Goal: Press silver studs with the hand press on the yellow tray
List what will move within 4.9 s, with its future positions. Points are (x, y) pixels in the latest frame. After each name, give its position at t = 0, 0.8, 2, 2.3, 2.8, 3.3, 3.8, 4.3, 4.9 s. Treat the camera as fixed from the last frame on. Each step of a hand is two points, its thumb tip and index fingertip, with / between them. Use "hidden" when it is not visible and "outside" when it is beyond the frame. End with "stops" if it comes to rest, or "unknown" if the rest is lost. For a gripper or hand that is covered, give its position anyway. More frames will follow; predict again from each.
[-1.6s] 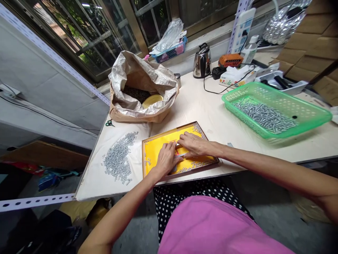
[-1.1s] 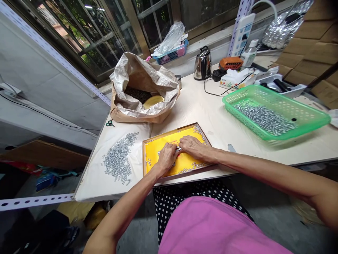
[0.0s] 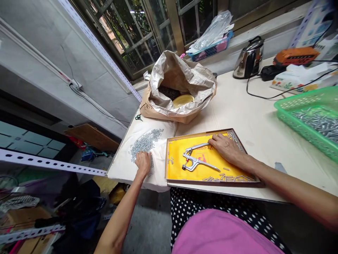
silver hand press pliers: (194, 159) (194, 159) (195, 157) (195, 158) (196, 159) (196, 159) (202, 156) (206, 155) (198, 155)
left hand: (149, 152)/(149, 156) (174, 154)/(173, 152) (187, 162)/(186, 166) (191, 166)/(188, 169) (195, 167)/(188, 171) (196, 167)/(187, 171) (203, 162)/(202, 150) (210, 157)/(205, 155) (209, 165)/(209, 166)
right hand: (213, 143)/(211, 146) (206, 152)/(208, 150) (207, 158)/(205, 161) (205, 159)/(205, 161) (208, 164)/(200, 142) (208, 162)/(201, 143) (209, 162)/(206, 149) (210, 157)/(210, 155) (211, 147)/(212, 147)

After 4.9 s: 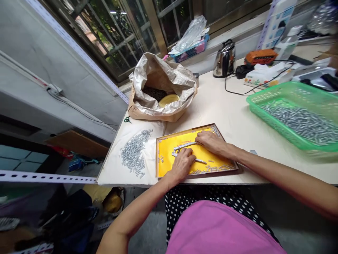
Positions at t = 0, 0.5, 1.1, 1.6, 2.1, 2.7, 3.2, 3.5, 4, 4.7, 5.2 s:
silver hand press pliers: (185, 152) (180, 157) stops
left hand: (195, 160)/(196, 161) (144, 151)/(145, 152) (140, 154)/(142, 155) (139, 155)/(140, 158) (159, 154)/(160, 155) (169, 157)/(170, 159) (171, 158)/(169, 161) (174, 159)/(171, 163) (177, 164)/(172, 167) (177, 166)/(173, 168) (182, 162)/(180, 150)
right hand: (197, 143)/(198, 144) (197, 141)/(197, 144) (198, 140)/(197, 144) (198, 141)/(198, 143) (197, 141)/(197, 142) (196, 140)/(196, 141) (197, 138)/(195, 139) (196, 138)/(195, 139) (196, 141)/(196, 142) (191, 166)/(189, 147) (188, 160)/(184, 148)

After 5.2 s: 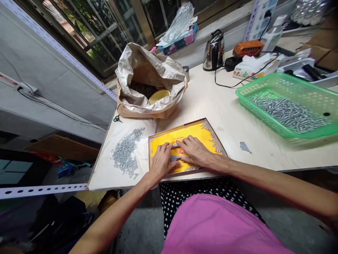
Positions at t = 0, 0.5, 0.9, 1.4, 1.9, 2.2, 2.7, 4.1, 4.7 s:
silver hand press pliers: (175, 155) (176, 147) (178, 144) (177, 145) (173, 149) stops
left hand: (176, 160)/(173, 148) (177, 149)/(175, 147) (177, 146)/(178, 137) (177, 151)/(176, 151) (168, 162)/(167, 163) (158, 158)/(159, 159) (167, 153)/(165, 154) (145, 144)/(146, 144) (141, 148)/(143, 148)
right hand: (182, 157)/(177, 145) (181, 147)/(180, 146) (181, 146)/(180, 136) (191, 132)/(189, 133) (189, 135)/(187, 135) (189, 135)/(187, 135) (190, 135)/(188, 136) (191, 135)/(188, 136) (183, 143)/(186, 143)

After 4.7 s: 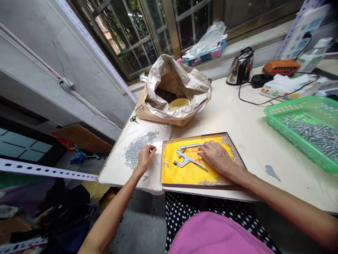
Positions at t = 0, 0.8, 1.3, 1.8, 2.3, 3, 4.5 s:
silver hand press pliers: (186, 158) (190, 157) (190, 158) (190, 159) (191, 158) (198, 157) (196, 160)
left hand: (156, 150)/(157, 150) (186, 161)/(183, 164) (190, 165)/(185, 169) (191, 164)/(184, 170) (193, 163)/(190, 155) (206, 159)/(200, 157) (146, 157)/(144, 161)
right hand: (200, 153)/(202, 153) (206, 163)/(203, 166) (204, 161)/(203, 163) (203, 165)/(199, 144) (204, 163)/(204, 151) (206, 157)/(206, 155) (211, 162)/(213, 167)

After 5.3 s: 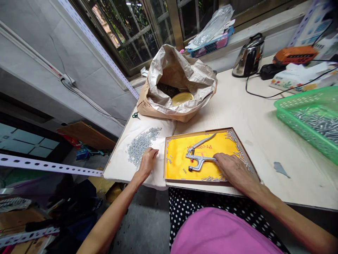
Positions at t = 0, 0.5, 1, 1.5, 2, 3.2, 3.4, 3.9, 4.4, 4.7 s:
silver hand press pliers: (199, 157) (198, 156) (197, 156) (198, 156) (197, 157) (205, 155) (205, 154) (196, 157) (194, 158) (203, 157)
left hand: (157, 152)/(160, 153) (176, 152)/(180, 155) (192, 162)/(187, 164) (191, 164)/(188, 167) (195, 164)/(189, 167) (212, 158)/(209, 149) (211, 154)/(206, 152) (197, 146)/(196, 143) (174, 142)/(175, 141) (148, 144)/(150, 144)
right hand: (215, 160)/(216, 164) (216, 159)/(216, 164) (216, 160)/(215, 164) (216, 160)/(215, 164) (212, 164)/(207, 144) (213, 158)/(212, 149) (211, 153)/(211, 151) (208, 155)/(206, 154) (209, 157)/(208, 161) (219, 160)/(218, 162)

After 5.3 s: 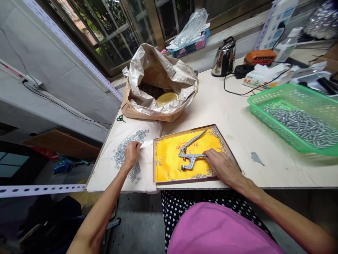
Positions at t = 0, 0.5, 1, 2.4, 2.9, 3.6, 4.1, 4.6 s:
left hand: (141, 144)/(142, 147) (176, 160)/(178, 162) (183, 158)/(178, 157) (187, 164)/(181, 168) (187, 165)/(178, 170) (184, 162)/(178, 165) (200, 160)/(198, 150) (199, 160)/(196, 158)
right hand: (206, 157)/(204, 160) (206, 158)/(206, 161) (205, 158)/(206, 162) (205, 157)/(205, 162) (203, 168)/(196, 144) (202, 162)/(197, 146) (202, 161)/(202, 150) (201, 161)/(201, 154)

